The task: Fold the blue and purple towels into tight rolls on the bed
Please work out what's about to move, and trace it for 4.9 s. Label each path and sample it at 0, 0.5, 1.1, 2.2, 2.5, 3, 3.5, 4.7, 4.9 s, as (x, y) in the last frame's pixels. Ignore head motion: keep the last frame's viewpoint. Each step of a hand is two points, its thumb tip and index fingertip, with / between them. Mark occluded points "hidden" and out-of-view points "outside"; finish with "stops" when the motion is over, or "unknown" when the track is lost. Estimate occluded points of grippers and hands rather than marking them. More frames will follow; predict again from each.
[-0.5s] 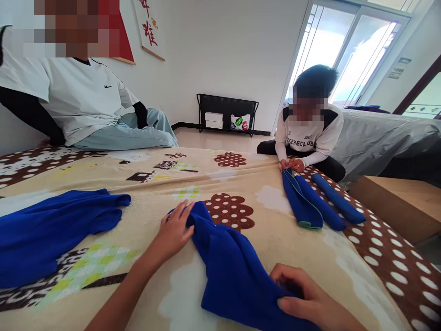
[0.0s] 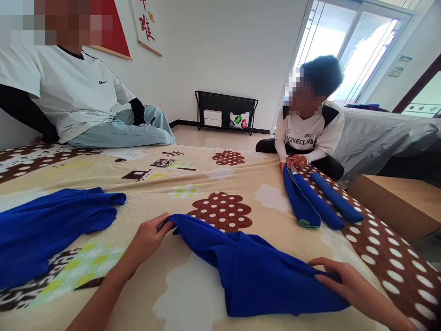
blue towel with white tag: (255, 269) (237, 287) (227, 284) (209, 220) (215, 225) (216, 247) (217, 281) (216, 248) (217, 256)
left hand: (175, 220)/(177, 223) (152, 285)/(160, 264) (172, 259)/(168, 259) unknown
right hand: (318, 274)/(311, 264) (311, 265)/(303, 254) (324, 262)/(317, 254) (328, 218)/(325, 211) (335, 273)/(331, 271) unknown

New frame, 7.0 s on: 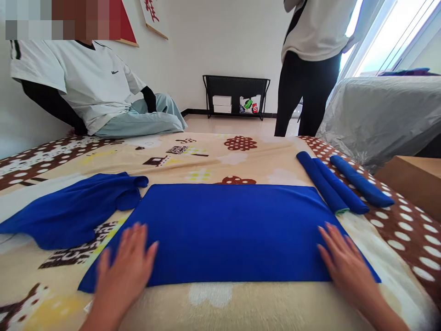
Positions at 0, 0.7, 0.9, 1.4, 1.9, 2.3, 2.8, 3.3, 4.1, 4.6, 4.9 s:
blue towel with white tag: (231, 232) (231, 232) (231, 232) (231, 234) (244, 220) (276, 135) (246, 142) (239, 159) (243, 205) (242, 229) (243, 231)
left hand: (175, 234)/(168, 212) (167, 191)/(163, 183) (209, 194)/(208, 184) (237, 184)/(234, 179) (234, 157)/(232, 155) (158, 19)/(150, 31) (102, 12)/(109, 15) (161, 95)/(152, 94) (187, 243)/(189, 245) (176, 287)/(180, 290) (225, 236)/(232, 221)
right hand: (318, 253)/(314, 229) (302, 192)/(304, 184) (273, 220)/(270, 205) unknown

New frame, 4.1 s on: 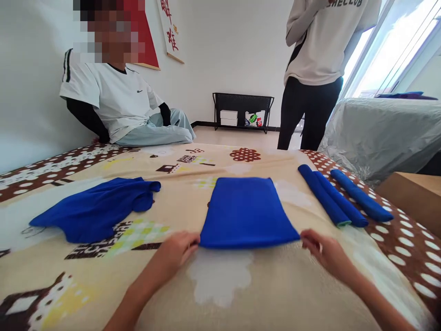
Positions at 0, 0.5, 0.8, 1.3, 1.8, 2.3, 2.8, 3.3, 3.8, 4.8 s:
blue towel with white tag: (247, 211) (246, 235) (246, 237) (246, 237) (246, 237) (246, 237) (246, 237) (246, 237) (248, 247) (246, 241)
left hand: (197, 242)/(198, 245) (184, 284)/(187, 287) (230, 239)/(237, 226) (218, 269)/(223, 243) (216, 215)/(217, 205) (232, 197)/(231, 189) (242, 218)/(245, 204) (196, 291)/(213, 275) (179, 304)/(197, 297) (188, 287)/(196, 280)
right hand: (304, 238)/(302, 239) (316, 288)/(308, 283) (270, 244)/(262, 230) (284, 267)/(284, 241) (272, 214)/(274, 203) (252, 199)/(252, 190) (253, 216)/(252, 204) (302, 296)/(287, 276) (319, 302)/(307, 293) (307, 294)/(297, 277)

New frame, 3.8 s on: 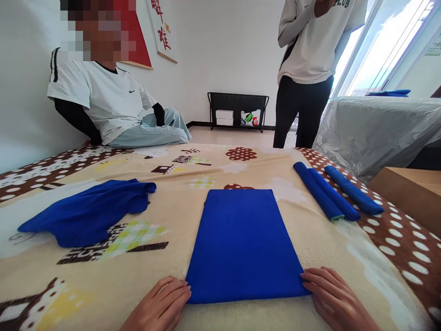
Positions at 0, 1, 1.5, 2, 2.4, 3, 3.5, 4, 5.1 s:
blue towel with white tag: (245, 244) (243, 238) (243, 242) (242, 233) (243, 235) (244, 235) (242, 236) (243, 238) (242, 230)
left hand: (176, 302)/(194, 295) (185, 285)/(194, 278) (174, 289)/(185, 288) (192, 259)/(197, 256) (221, 276)/(229, 256) (188, 273)/(205, 266) (200, 267)/(216, 254) (206, 281)/(217, 258) (228, 261)/(235, 239)
right hand: (313, 293)/(302, 286) (302, 287)/(293, 271) (311, 283)/(300, 277) (295, 254)/(289, 250) (274, 278)/(262, 256) (303, 269)/(293, 264) (292, 261)/(280, 247) (289, 278)/(279, 254) (265, 261)/(257, 238)

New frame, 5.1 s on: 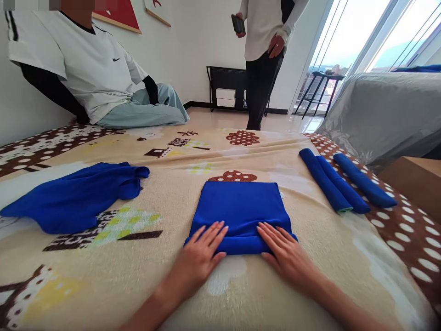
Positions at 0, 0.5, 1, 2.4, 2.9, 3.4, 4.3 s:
blue towel with white tag: (241, 221) (243, 220) (241, 221) (241, 209) (241, 210) (240, 216) (241, 222)
left hand: (225, 253)/(233, 231) (189, 247)/(203, 240) (222, 237)/(232, 223) (214, 217)/(224, 206) (202, 230)/(207, 210) (191, 226)/(205, 216) (201, 234)/(211, 219)
right hand: (265, 254)/(257, 231) (299, 249)/(290, 240) (267, 243)/(257, 227) (268, 218)/(260, 207) (280, 230)/(275, 208) (285, 226)/(278, 216) (283, 233)/(277, 213)

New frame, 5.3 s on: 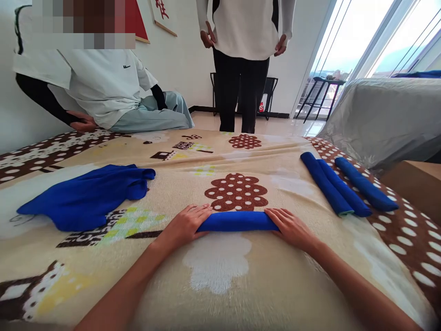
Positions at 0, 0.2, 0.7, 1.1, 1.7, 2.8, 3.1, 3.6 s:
blue towel with white tag: (238, 222) (238, 221) (263, 202) (274, 243) (347, 243) (336, 173) (338, 178) (338, 178)
left hand: (210, 230)/(215, 212) (205, 228)/(211, 213) (228, 243)/(228, 229) (260, 277)/(260, 270) (289, 290)/(286, 270) (275, 281)/(277, 267) (172, 203)/(170, 196) unknown
right hand: (272, 228)/(265, 212) (276, 226)/(268, 212) (298, 178)/(293, 166) (280, 233)/(281, 207) (390, 247)/(362, 196) (354, 199)/(348, 195) (362, 210)/(355, 195) (371, 225)/(370, 209)

